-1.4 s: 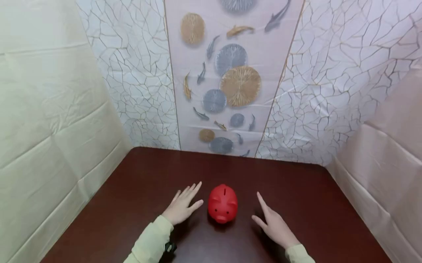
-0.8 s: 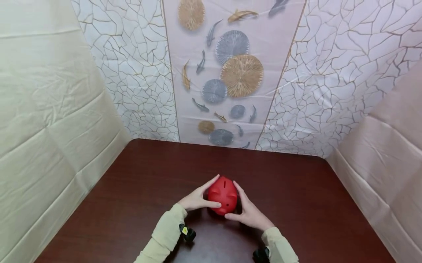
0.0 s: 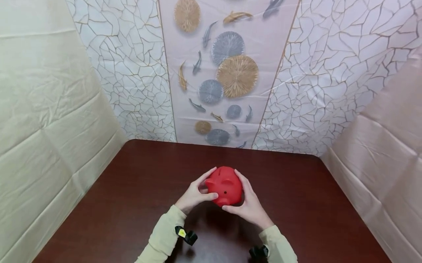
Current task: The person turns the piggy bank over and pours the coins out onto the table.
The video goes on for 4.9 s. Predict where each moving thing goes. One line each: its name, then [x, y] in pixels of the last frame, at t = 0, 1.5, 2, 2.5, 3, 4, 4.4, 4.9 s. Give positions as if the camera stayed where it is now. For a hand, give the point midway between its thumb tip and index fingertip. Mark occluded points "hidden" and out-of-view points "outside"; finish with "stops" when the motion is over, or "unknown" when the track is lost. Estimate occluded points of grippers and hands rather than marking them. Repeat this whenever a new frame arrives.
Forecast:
red piggy bank: [225, 186] [227, 196] [231, 188] [228, 194] [227, 196] [228, 208] [230, 214] [226, 203]
round black plug: hidden [238, 192] [235, 180] [228, 186] [228, 187] [231, 198] [234, 204] [230, 192]
left hand: [221, 180] [232, 188] [228, 181] [230, 185] [231, 185] [232, 194] [235, 198] [233, 191]
right hand: [233, 187] [233, 194] [241, 187] [235, 192] [233, 186] [234, 197] [238, 201] [234, 193]

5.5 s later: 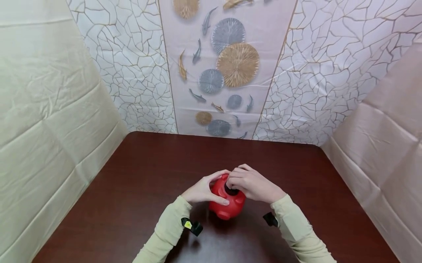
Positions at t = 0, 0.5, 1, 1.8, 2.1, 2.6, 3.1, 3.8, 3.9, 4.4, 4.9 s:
red piggy bank: [226, 198] [222, 196] [221, 197] [219, 197] [220, 192] [223, 190] [227, 177] [224, 181] [224, 181] [231, 173] [227, 175]
round black plug: [231, 189] [244, 177] [256, 187] [256, 196] [255, 197] hidden hidden hidden hidden hidden hidden
left hand: [233, 184] [228, 184] [227, 187] [225, 185] [225, 181] [226, 179] [225, 173] [227, 178] [228, 180] [225, 173] [226, 174]
right hand: [235, 186] [246, 176] [259, 185] [257, 188] [246, 176] [233, 181] [245, 171] [233, 181] [232, 182] [241, 175] [239, 176]

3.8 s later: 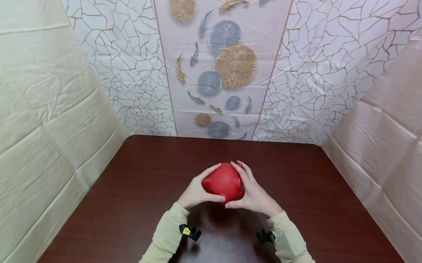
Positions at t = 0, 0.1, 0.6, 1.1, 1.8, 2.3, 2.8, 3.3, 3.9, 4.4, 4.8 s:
red piggy bank: [224, 183] [224, 183] [230, 174] [226, 176] [226, 177] [227, 187] [228, 182] [226, 172] [229, 168] [229, 168] [226, 174]
right hand: [232, 182] [232, 183] [240, 176] [239, 177] [236, 178] [236, 184] [237, 183] [235, 175] [240, 172] [239, 172] [237, 174]

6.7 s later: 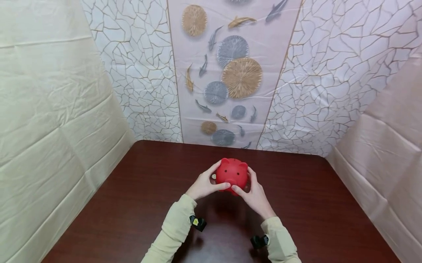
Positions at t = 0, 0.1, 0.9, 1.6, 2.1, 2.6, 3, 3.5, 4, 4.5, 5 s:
red piggy bank: [231, 175] [231, 175] [233, 176] [234, 174] [232, 181] [232, 187] [231, 194] [235, 180] [231, 179] stops
left hand: [230, 172] [230, 173] [232, 181] [229, 178] [228, 183] [229, 179] [230, 179] [232, 177] [228, 181] stops
right hand: [242, 175] [242, 175] [244, 181] [245, 179] [241, 184] [242, 181] [243, 184] [244, 179] [242, 183] stops

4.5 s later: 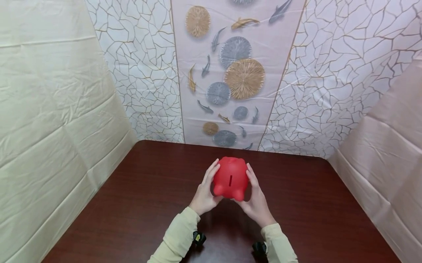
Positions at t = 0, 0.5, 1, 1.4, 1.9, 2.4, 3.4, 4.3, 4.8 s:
red piggy bank: [231, 178] [232, 179] [231, 185] [229, 185] [228, 187] [227, 193] [234, 176] [233, 177] [230, 182]

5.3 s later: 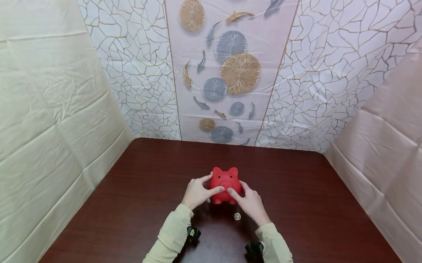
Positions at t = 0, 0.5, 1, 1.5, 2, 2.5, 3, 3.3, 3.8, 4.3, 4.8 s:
red piggy bank: [225, 186] [226, 194] [233, 168] [228, 181] [226, 176] [228, 171] [226, 175] [224, 181] [223, 192] [226, 183] [226, 169]
left hand: [223, 180] [225, 181] [228, 171] [226, 181] [223, 179] [221, 175] [222, 179] [221, 177] [221, 180] [224, 176] [223, 172]
right hand: [236, 183] [239, 190] [242, 174] [236, 183] [237, 180] [242, 176] [237, 180] [236, 179] [236, 189] [237, 181] [238, 174]

